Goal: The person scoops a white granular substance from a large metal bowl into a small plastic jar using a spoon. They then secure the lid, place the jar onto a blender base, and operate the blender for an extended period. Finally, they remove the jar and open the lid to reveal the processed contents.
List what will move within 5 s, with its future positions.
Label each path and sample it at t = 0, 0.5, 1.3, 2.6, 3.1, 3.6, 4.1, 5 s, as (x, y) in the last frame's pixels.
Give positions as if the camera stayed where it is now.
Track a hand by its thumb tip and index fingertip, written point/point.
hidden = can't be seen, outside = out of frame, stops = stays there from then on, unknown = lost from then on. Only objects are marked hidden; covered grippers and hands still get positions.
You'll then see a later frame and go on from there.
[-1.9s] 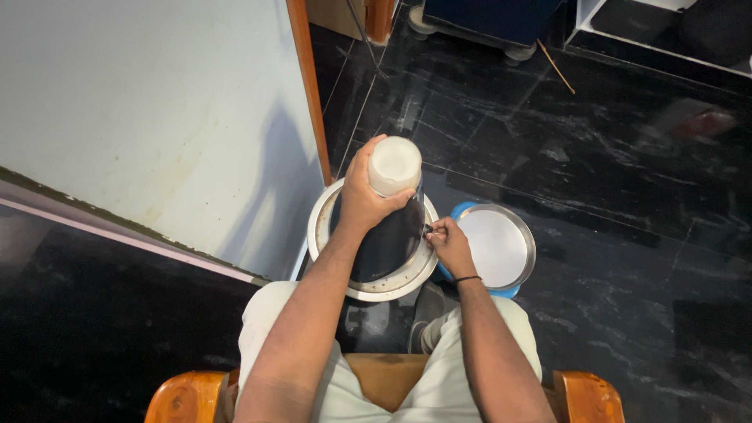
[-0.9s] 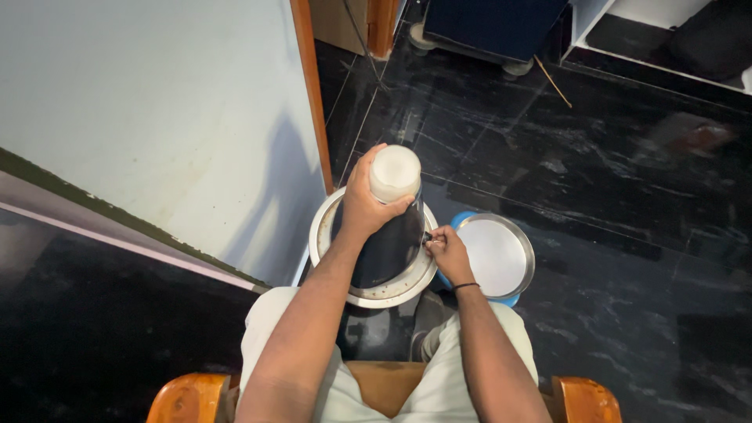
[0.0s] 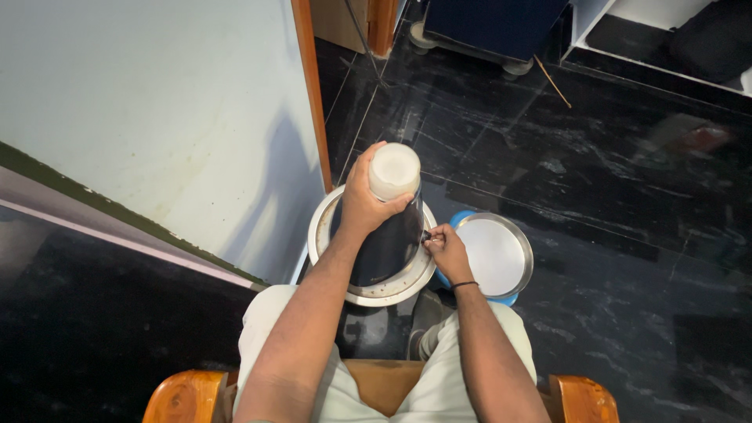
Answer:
left hand: (412, 198)/(381, 143) (411, 197)/(380, 143) (409, 198)/(379, 144) (408, 197)/(377, 144) (406, 196)/(375, 143) (405, 193)/(376, 141) (382, 140)/(402, 130) (380, 153)/(401, 131)
right hand: (427, 242)/(430, 234) (428, 239)/(429, 235) (430, 231)/(426, 244) (431, 228)/(422, 249) (427, 212)/(436, 196) (406, 181)/(399, 157) (382, 193)/(406, 156) (448, 221)/(436, 235)

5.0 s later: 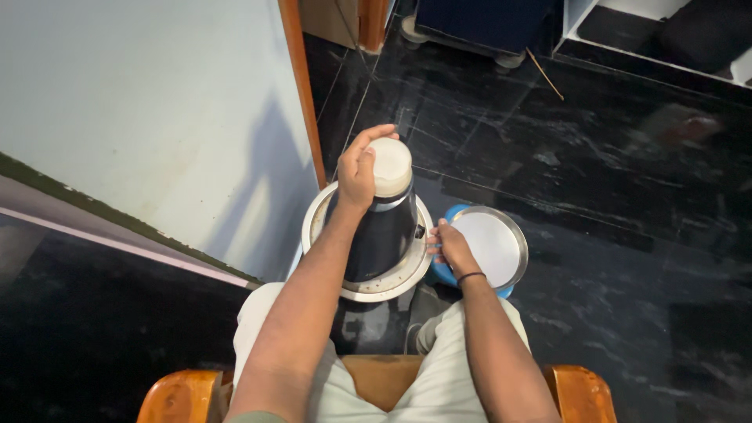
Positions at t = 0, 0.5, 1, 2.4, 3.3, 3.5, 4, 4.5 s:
right hand: (441, 217)/(430, 232) (426, 217)/(419, 240) (425, 216)/(420, 240) (423, 217)/(420, 240) (422, 220)/(415, 236) (425, 218)/(418, 241) stops

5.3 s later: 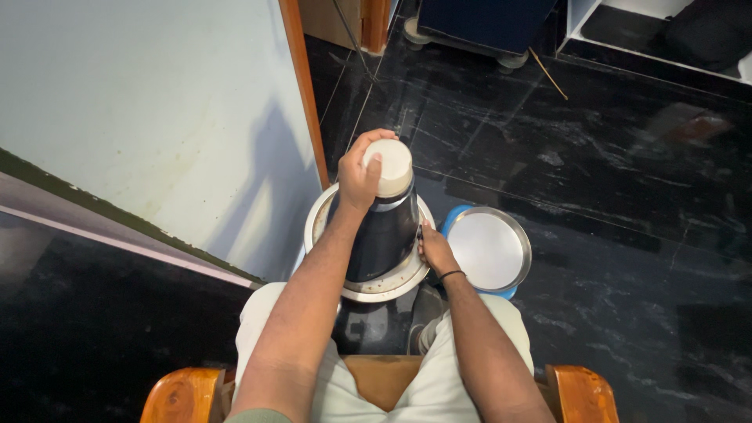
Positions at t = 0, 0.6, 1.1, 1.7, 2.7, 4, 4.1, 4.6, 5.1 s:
left hand: (377, 153)/(390, 137) (408, 185)/(391, 132) (408, 185)/(390, 133) (407, 184)/(389, 133) (407, 185)/(391, 134) (404, 183)/(388, 133) (404, 183)/(387, 132) (407, 193)/(383, 138) (417, 186)/(369, 135)
right hand: (427, 219)/(423, 246) (428, 219)/(424, 244) (427, 219)/(424, 244) (427, 219)/(423, 244) (429, 219)/(425, 245) (423, 220)/(422, 232) (424, 216)/(432, 213) (360, 196)/(407, 151) (375, 200)/(398, 142)

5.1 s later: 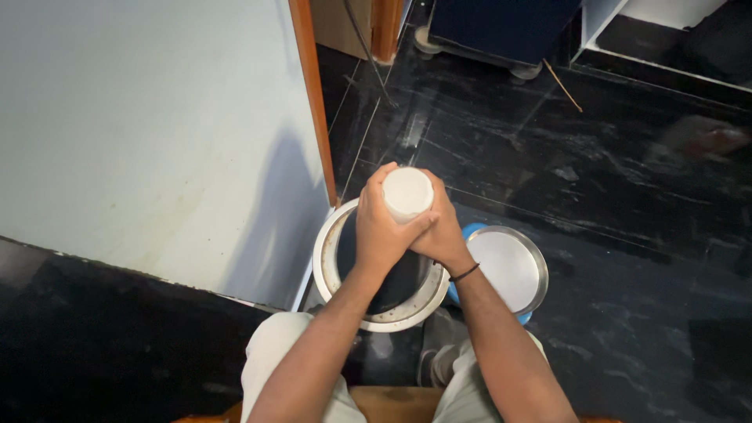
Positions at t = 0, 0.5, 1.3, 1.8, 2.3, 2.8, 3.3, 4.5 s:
left hand: (436, 216)/(390, 165) (431, 222)/(393, 164) (418, 256)/(365, 191) (416, 256)/(369, 193) stops
right hand: (393, 227)/(417, 171) (388, 237)/(414, 173) (386, 233)/(409, 171) (372, 230)/(427, 175) (377, 224)/(421, 175) (377, 221)/(422, 177) (380, 221)/(420, 176) (377, 235)/(421, 182)

